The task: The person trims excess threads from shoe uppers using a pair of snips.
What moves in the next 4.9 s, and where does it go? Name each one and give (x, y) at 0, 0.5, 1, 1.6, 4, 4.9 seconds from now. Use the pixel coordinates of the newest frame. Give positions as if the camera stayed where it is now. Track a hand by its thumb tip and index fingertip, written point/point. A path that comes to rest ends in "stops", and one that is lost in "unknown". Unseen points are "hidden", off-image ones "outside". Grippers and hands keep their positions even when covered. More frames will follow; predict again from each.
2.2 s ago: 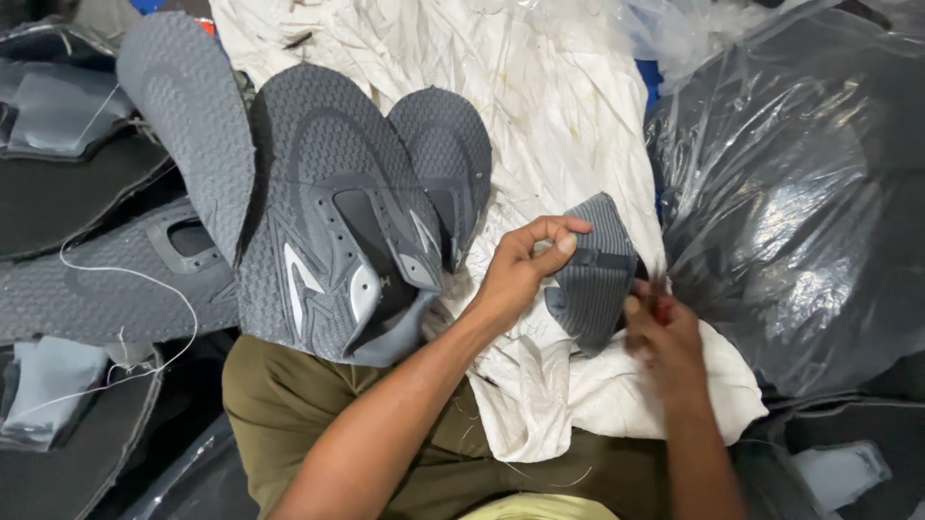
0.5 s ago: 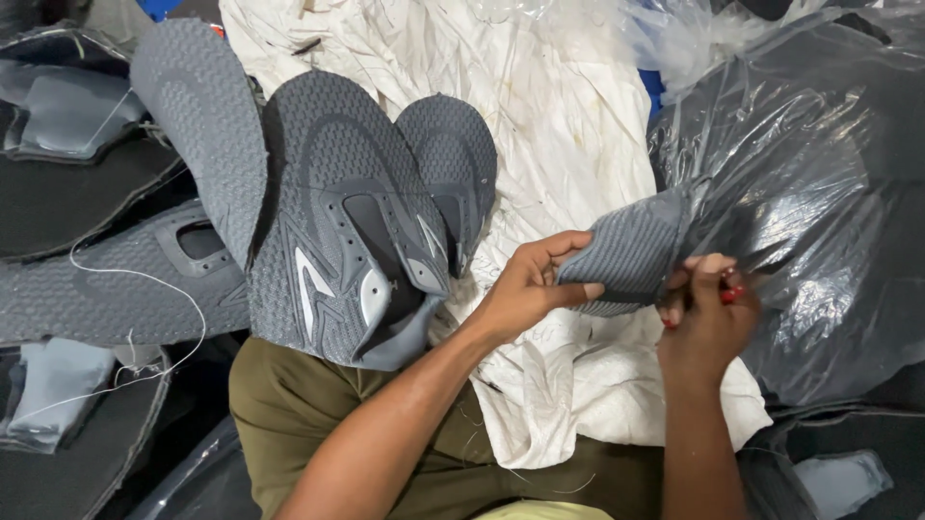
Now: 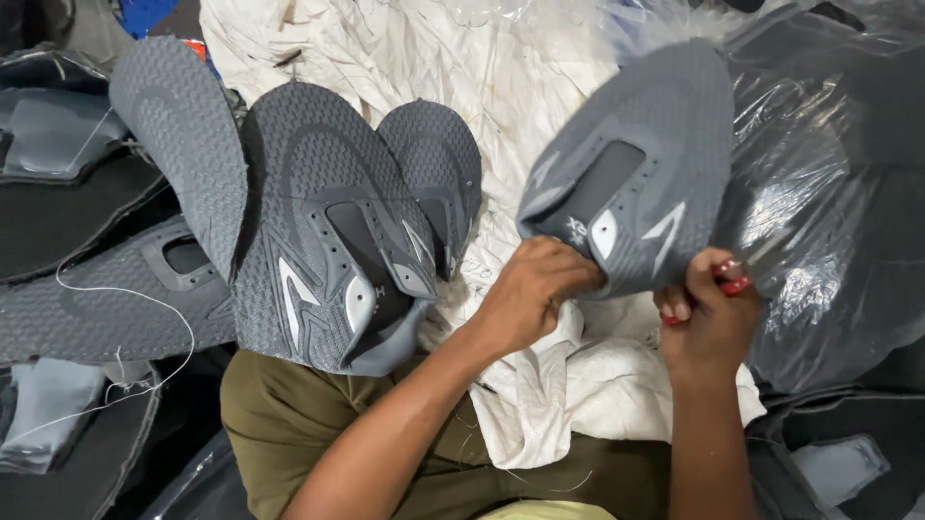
red-handled thread snips: (733, 277) (749, 313) (761, 302) (818, 298) (877, 475) (906, 468)
gray shoe upper: (636, 181) (628, 253) (667, 290) (723, 332) outside outside
left hand: (556, 293)/(596, 277) (561, 247)/(569, 231) (585, 291)/(598, 274) (666, 311)/(672, 301) unknown
right hand: (700, 259)/(716, 267) (716, 313)/(738, 315) (729, 298)/(715, 287) (783, 287)/(771, 285) (847, 447)/(844, 435) (876, 444)/(846, 438)

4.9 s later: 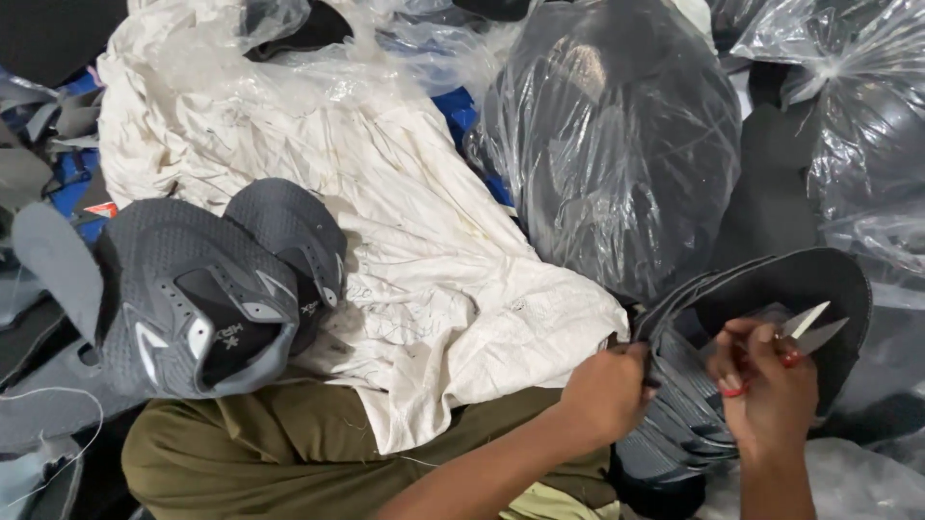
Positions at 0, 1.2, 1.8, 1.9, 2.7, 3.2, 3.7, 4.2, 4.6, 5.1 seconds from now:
red-handled thread snips: (795, 339) (490, 257) (474, 254) (473, 253) (337, 235) (176, 296) (444, 263) (470, 277) (469, 280) (483, 290)
gray shoe upper: (296, 248) (296, 248) (296, 248) (296, 248) (276, 261) (86, 359) (359, 283) (395, 269) (402, 292) (396, 297)
gray shoe upper: (199, 300) (199, 300) (195, 304) (189, 310) (164, 377) outside (229, 315) (280, 337) stops
gray shoe upper: (61, 267) (61, 267) (61, 267) (61, 267) (20, 344) outside (23, 283) (135, 350) stops
right hand: (758, 326)/(732, 330) (476, 246)/(464, 265) (461, 248)/(451, 268) (460, 247)/(452, 267) (305, 275)/(326, 266) (144, 328)/(175, 319) (414, 270)/(422, 271) (451, 277)/(455, 282) (449, 282)/(454, 286) (462, 294)/(459, 288)

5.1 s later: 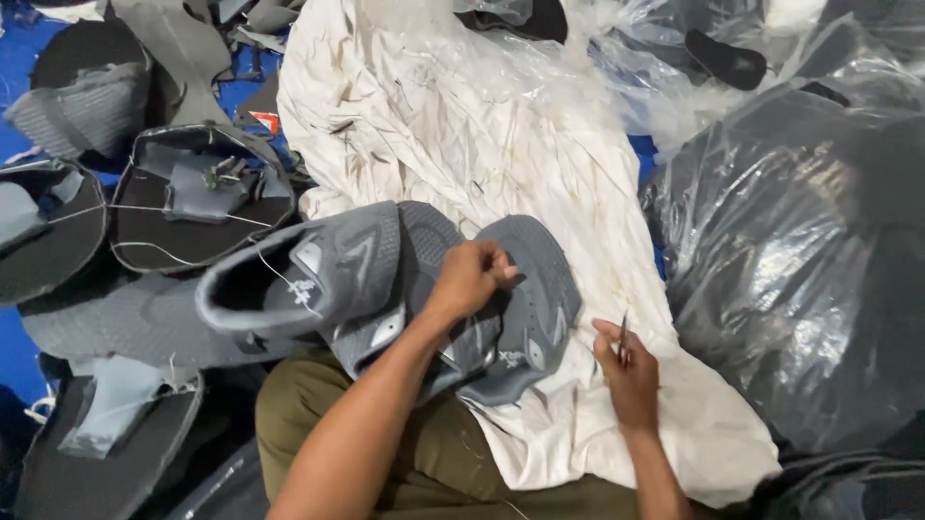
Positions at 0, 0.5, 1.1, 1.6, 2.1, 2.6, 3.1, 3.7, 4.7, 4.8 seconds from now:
red-handled thread snips: (623, 341) (531, 294) (540, 307) (534, 310) (527, 309) (495, 287) (557, 269) (617, 268) (657, 278) (676, 269)
gray shoe upper: (528, 311) (502, 310) (501, 307) (496, 305) (496, 302) (488, 303) (498, 300) (525, 296) (538, 296) (539, 294)
left hand: (513, 268)/(501, 271) (507, 263)/(498, 272) (469, 248)/(467, 249) (465, 264)/(463, 267) (458, 264)/(456, 260) (457, 260)/(454, 258) (457, 251)/(446, 246) (507, 237)/(495, 208) (510, 240)/(499, 229) (513, 243)/(496, 228)
right hand: (599, 336)/(593, 327) (523, 300)/(536, 284) (535, 312)/(552, 297) (528, 317)/(536, 302) (516, 316)/(530, 294) (499, 295)/(508, 285) (527, 276)/(547, 259) (593, 267)/(589, 282) (629, 259)/(623, 263) (649, 255)/(641, 263)

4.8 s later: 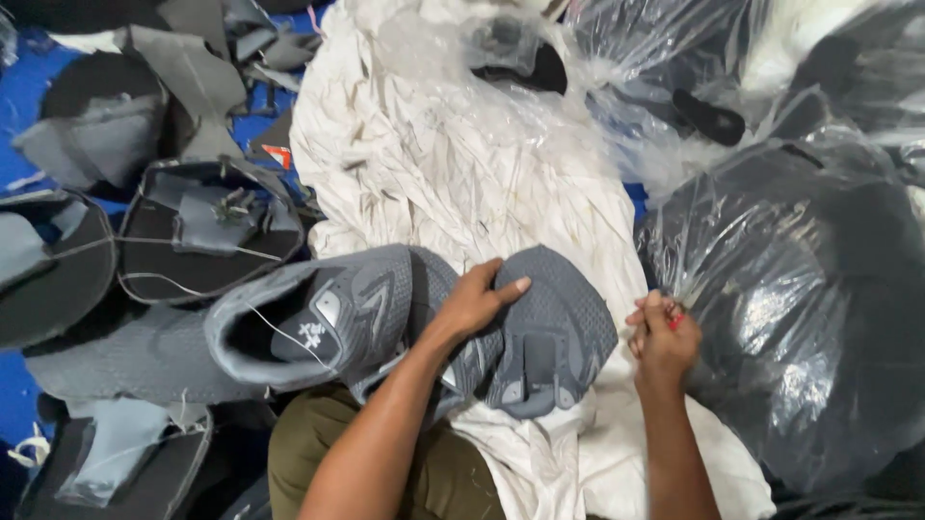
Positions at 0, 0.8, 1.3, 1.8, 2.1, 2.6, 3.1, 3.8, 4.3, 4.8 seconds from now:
red-handled thread snips: (673, 313) (601, 345) (629, 347) (651, 395) (602, 377) (600, 341) (581, 377) (646, 356) (572, 320) (596, 354)
gray shoe upper: (546, 332) (537, 352) (564, 280) (531, 338) (532, 333) (526, 321) (525, 322) (519, 319) stops
left hand: (524, 283)/(505, 267) (505, 252)/(513, 260) (470, 239)/(474, 251) (493, 279)/(480, 273) (491, 284)/(474, 288) (509, 306)/(503, 285) (503, 335)/(500, 301) stops
right hand: (648, 299)/(640, 306) (567, 356)/(577, 353) (629, 311)/(611, 295) (625, 390)/(625, 382) (583, 379)/(586, 388) (570, 346)/(588, 363) (550, 382)/(567, 394) (613, 363)/(634, 355) (571, 318)/(578, 317) (576, 350)/(587, 344)

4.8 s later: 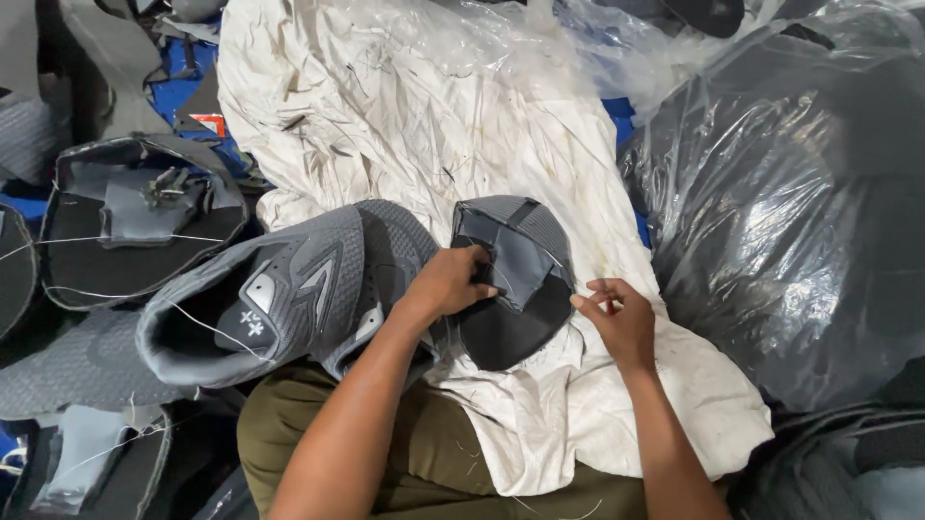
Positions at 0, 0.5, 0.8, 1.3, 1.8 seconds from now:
red-handled thread snips: (601, 300) (594, 293) (578, 277) (590, 298) (578, 282)
right hand: (579, 299)/(590, 290) (585, 294)/(592, 308) (574, 280)/(576, 295) (586, 302)/(594, 320) (576, 284)/(582, 299)

